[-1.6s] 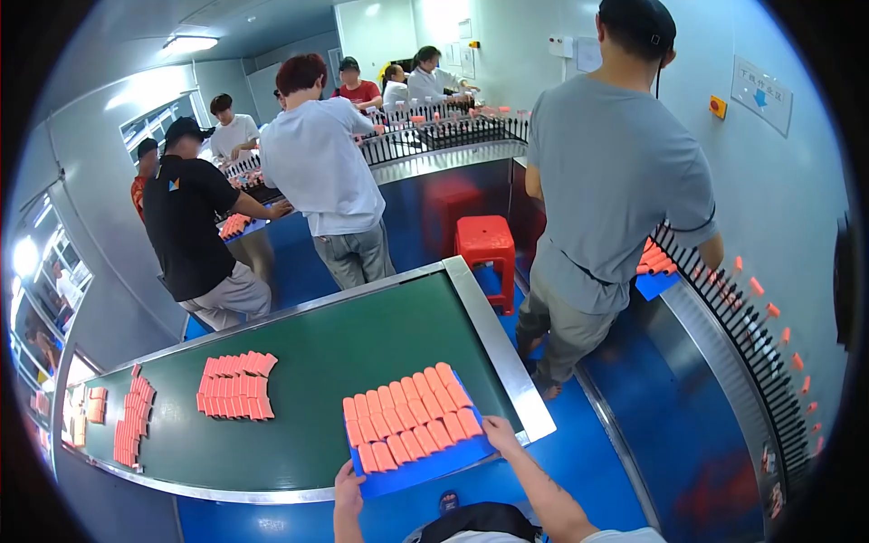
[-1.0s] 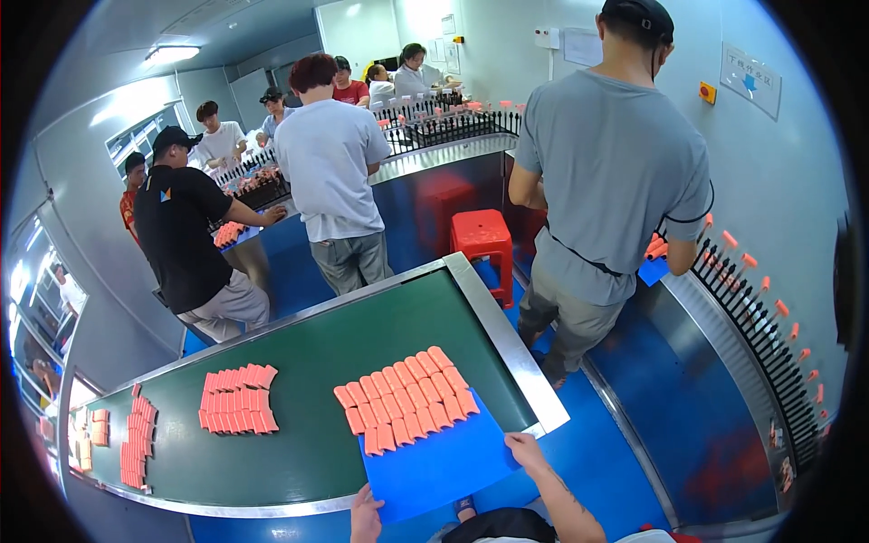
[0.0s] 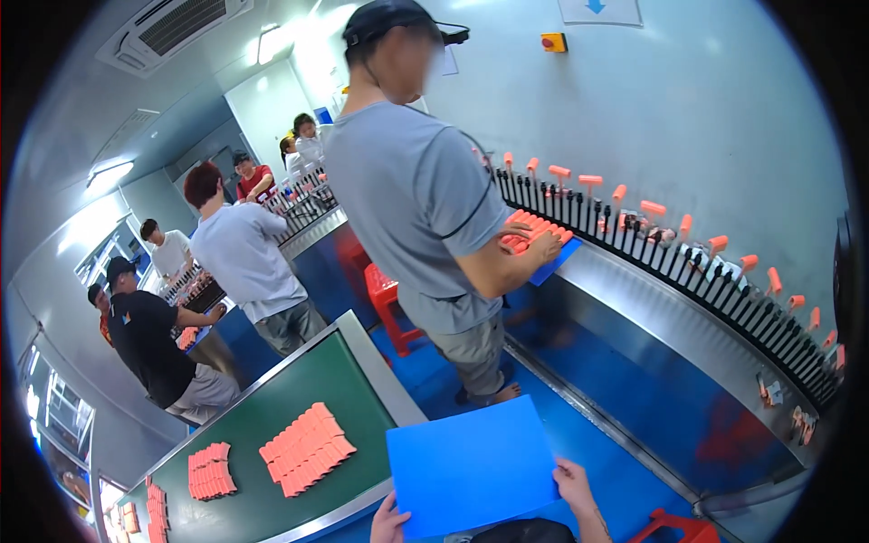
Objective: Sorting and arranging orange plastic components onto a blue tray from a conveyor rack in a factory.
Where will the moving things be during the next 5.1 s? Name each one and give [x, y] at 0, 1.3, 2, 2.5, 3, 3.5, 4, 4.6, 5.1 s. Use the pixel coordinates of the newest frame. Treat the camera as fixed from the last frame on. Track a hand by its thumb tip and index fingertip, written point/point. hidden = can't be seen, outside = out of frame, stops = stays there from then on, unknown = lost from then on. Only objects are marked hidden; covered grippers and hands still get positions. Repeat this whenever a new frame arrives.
blue tray: [471, 466] [669, 327] stops
orange plastic shell: hidden [780, 290] [735, 270] [702, 240] [698, 325] [704, 323] [707, 316] stops
orange plastic shell: hidden [751, 273] [712, 252] [673, 283] [666, 328] [698, 316] [701, 310] stops
orange plastic shell: hidden hidden hidden hidden hidden hidden [778, 288] [741, 268] [704, 328]
orange plastic shell: hidden hidden hidden hidden hidden hidden [751, 273] [722, 253] [674, 330]
left hand: [404, 512]/[398, 493] [632, 306]/[619, 296] [719, 239]/[717, 235] [690, 277]/[687, 268] [671, 319]/[678, 313] [701, 318]/[703, 305] [706, 305]/[707, 291] [732, 254]/[725, 249] [680, 324]/[686, 316]
right hand: [553, 471]/[550, 461] [733, 352]/[735, 355] [741, 259]/[745, 253] [713, 236]/[712, 235] [705, 314]/[712, 306] [709, 322]/[714, 319] [733, 318]/[737, 311] [753, 266]/[756, 265] [717, 316]/[723, 309]

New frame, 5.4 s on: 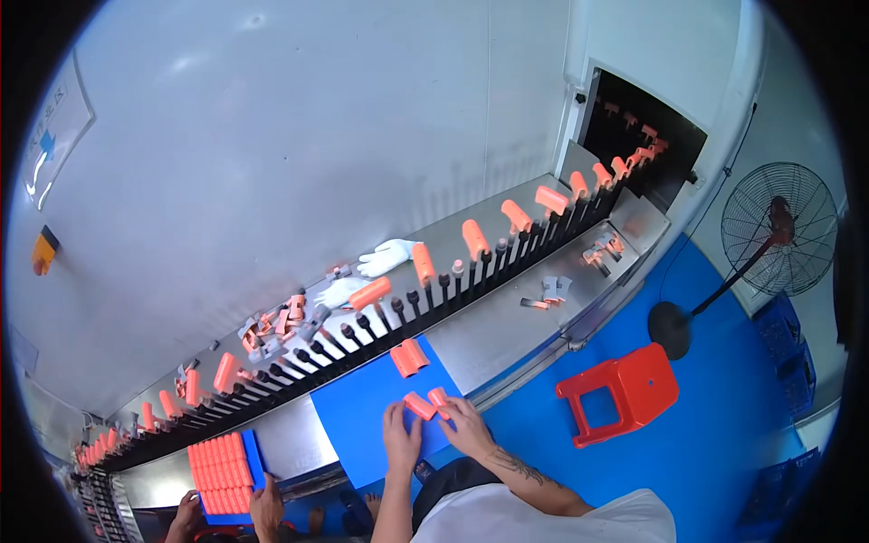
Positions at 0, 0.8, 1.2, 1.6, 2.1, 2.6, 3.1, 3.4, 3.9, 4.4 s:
orange plastic shell: [441, 403] [432, 384] stops
orange plastic shell: hidden [498, 221] [445, 242] [378, 262] [406, 414] [387, 390] [393, 368] stops
orange plastic shell: hidden [447, 244] [386, 271] [320, 301] [383, 433] [372, 395] [381, 375] stops
orange plastic shell: hidden hidden hidden hidden hidden hidden [492, 216] [453, 240] [432, 235] [389, 417]
orange plastic shell: hidden hidden hidden hidden hidden hidden [442, 243] [442, 243] [323, 298] [363, 425]
left hand: [416, 417]/[405, 400] [423, 382]/[411, 368] [392, 292]/[398, 272] [325, 307]/[317, 313] [381, 446]/[385, 432] [378, 413]/[369, 400] [384, 400]/[369, 381] [398, 315]/[389, 294] [333, 307]/[334, 308] [355, 436]/[355, 418]
right hand: [442, 417]/[441, 404] [490, 318]/[488, 305] [440, 260]/[432, 250] [390, 273]/[391, 265] [409, 427]/[400, 414] [394, 410]/[388, 401] [422, 378]/[419, 359] [458, 257]/[459, 234] [430, 245]/[435, 238] [394, 436]/[389, 424]

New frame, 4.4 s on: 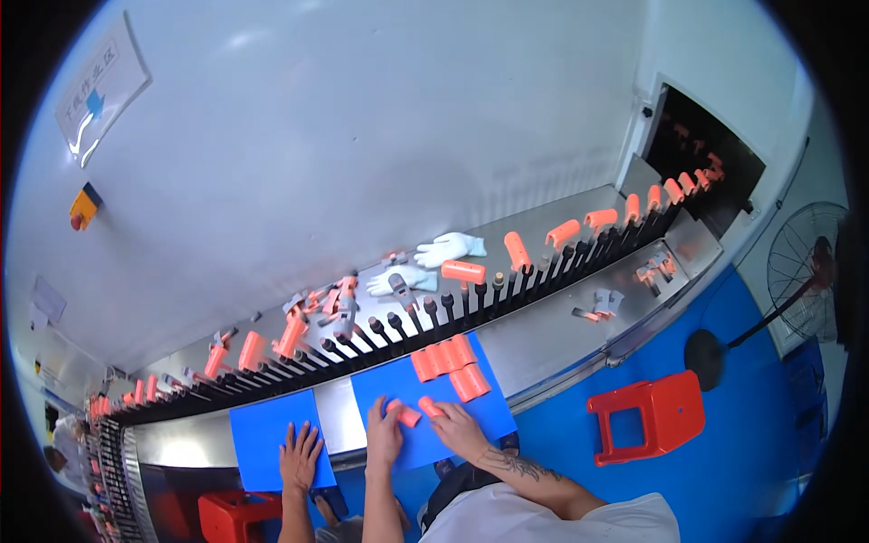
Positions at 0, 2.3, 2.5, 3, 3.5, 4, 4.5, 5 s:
orange plastic shell: [432, 409] [415, 371] stops
orange plastic shell: [403, 413] [402, 377] stops
orange plastic shell: hidden [434, 423] [415, 426] [388, 384] stops
orange plastic shell: hidden [400, 438] [390, 428] [375, 392] stops
orange plastic shell: hidden hidden hidden hidden [538, 236] [478, 268] [437, 274] [452, 427]
orange plastic shell: hidden hidden hidden hidden [485, 259] [424, 294] [312, 313] [429, 431]
left hand: [394, 423]/[398, 405] [400, 448]/[399, 434] [391, 442]/[386, 426] [379, 409]/[367, 394] [397, 419]/[385, 405] [418, 299]/[432, 277] [334, 315]/[336, 321] [417, 441]/[418, 424]
right hand: [435, 427]/[432, 415] [432, 433]/[430, 414] [426, 441]/[414, 422] [390, 407]/[385, 396] [478, 383]/[477, 367] [486, 275]/[493, 268] [440, 284]/[445, 286] [457, 449]/[449, 436]

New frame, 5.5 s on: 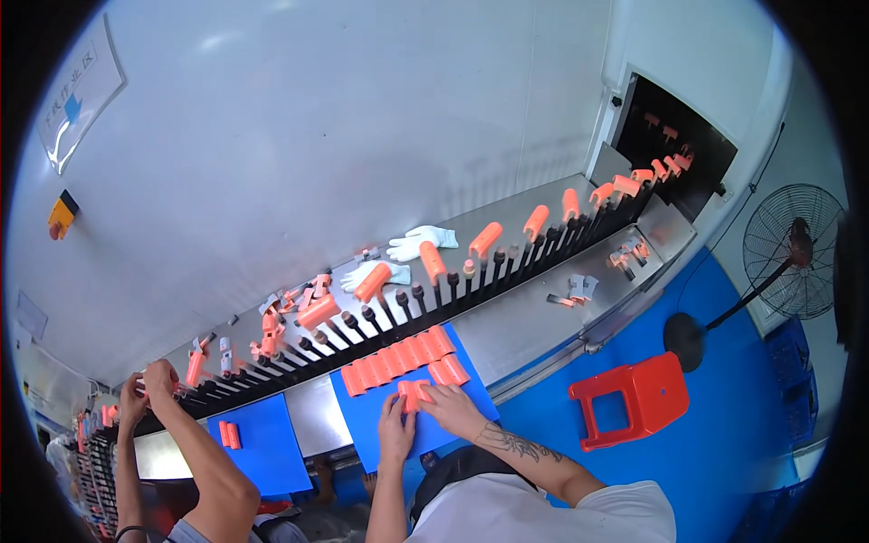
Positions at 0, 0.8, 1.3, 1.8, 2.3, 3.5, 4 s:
orange plastic shell: hidden [501, 225] [434, 268] [411, 297] [410, 427] [400, 396] [400, 396]
orange plastic shell: hidden [449, 252] [389, 290] [287, 363] [385, 429] [392, 400] [392, 400]
orange plastic shell: hidden hidden hidden hidden hidden [452, 265] [428, 259]
orange plastic shell: hidden hidden hidden hidden hidden [404, 300] [290, 338]
left hand: [412, 411]/[402, 396] [412, 377]/[411, 359] [385, 310]/[379, 294] [304, 370]/[296, 354] [389, 446]/[373, 430] [385, 304]/[400, 277] [312, 342]/[308, 333]
right hand: [431, 412]/[422, 400] [479, 326]/[476, 315] [441, 281]/[442, 266] [404, 320]/[401, 300] [417, 445]/[407, 434] [447, 265]/[443, 253] [412, 286]/[410, 265]

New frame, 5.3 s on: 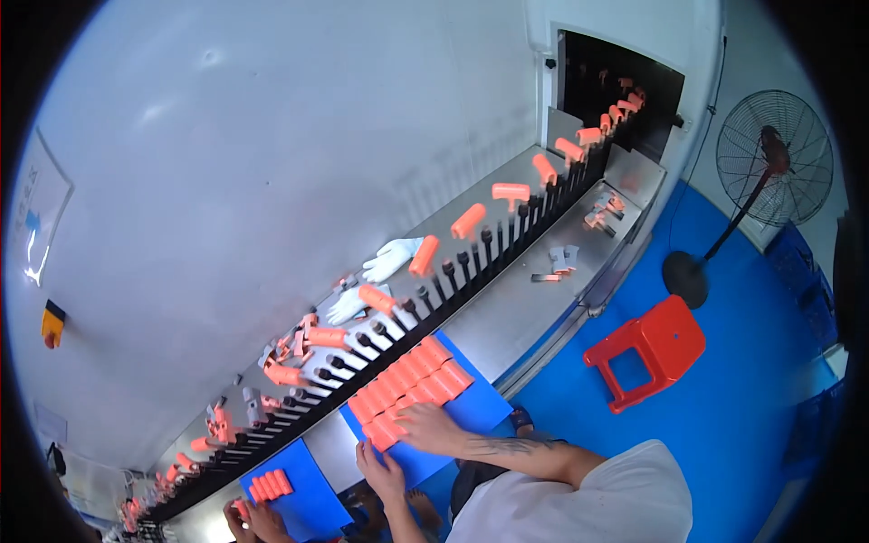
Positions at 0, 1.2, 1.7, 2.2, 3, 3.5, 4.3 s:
orange plastic shell: hidden [471, 447] [469, 416] stops
orange plastic shell: hidden hidden hidden hidden [353, 306] [414, 440] [439, 443]
left hand: [386, 452]/[368, 439] [468, 453]/[468, 438] [484, 429]/[482, 418] [468, 355]/[468, 337] [374, 301]/[356, 311] [422, 444]/[407, 433] [451, 460]/[438, 448]
right hand: [407, 434]/[403, 420] [490, 416]/[488, 400] [494, 421]/[492, 404] [515, 283]/[511, 268] [416, 257]/[416, 253] [458, 425]/[456, 407] [460, 451]/[452, 441]

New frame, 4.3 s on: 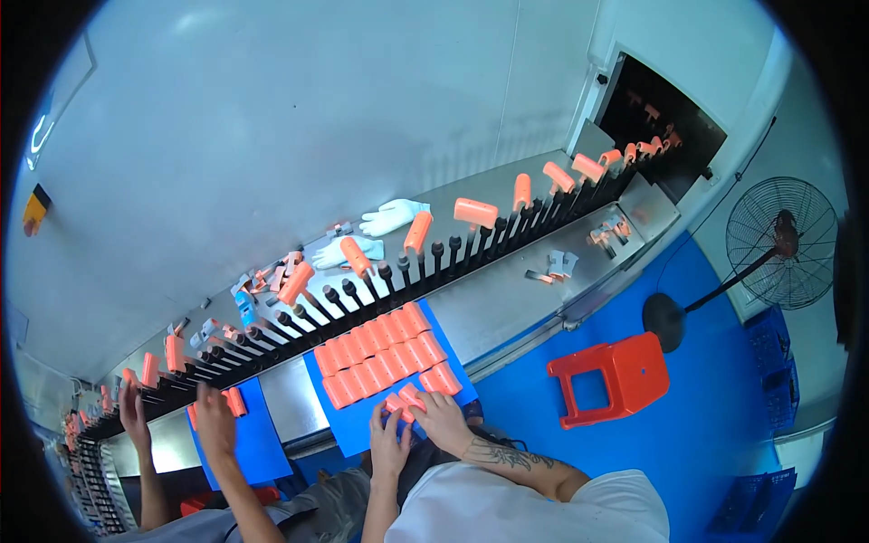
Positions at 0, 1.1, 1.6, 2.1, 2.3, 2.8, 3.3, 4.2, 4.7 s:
orange plastic shell: hidden [554, 188] [554, 188] [554, 188] [435, 219] [389, 370] [383, 416] [390, 408] [390, 408]
orange plastic shell: hidden [505, 194] [505, 194] [404, 231] [375, 249] [340, 408] [362, 423] [371, 418] [375, 416]
orange plastic shell: hidden hidden hidden hidden hidden hidden hidden [480, 199] [399, 230]
orange plastic shell: hidden hidden hidden hidden hidden hidden hidden [423, 227] [350, 254]
left hand: [408, 428]/[398, 412] [410, 364]/[404, 345] [409, 364]/[402, 347] [406, 248]/[387, 248] [367, 264]/[354, 259] [344, 411]/[334, 396] [368, 438]/[363, 421] [422, 324]/[418, 313] [356, 263]/[338, 269]
right hand: [421, 420]/[414, 408] [782, 475]/[800, 427] unknown

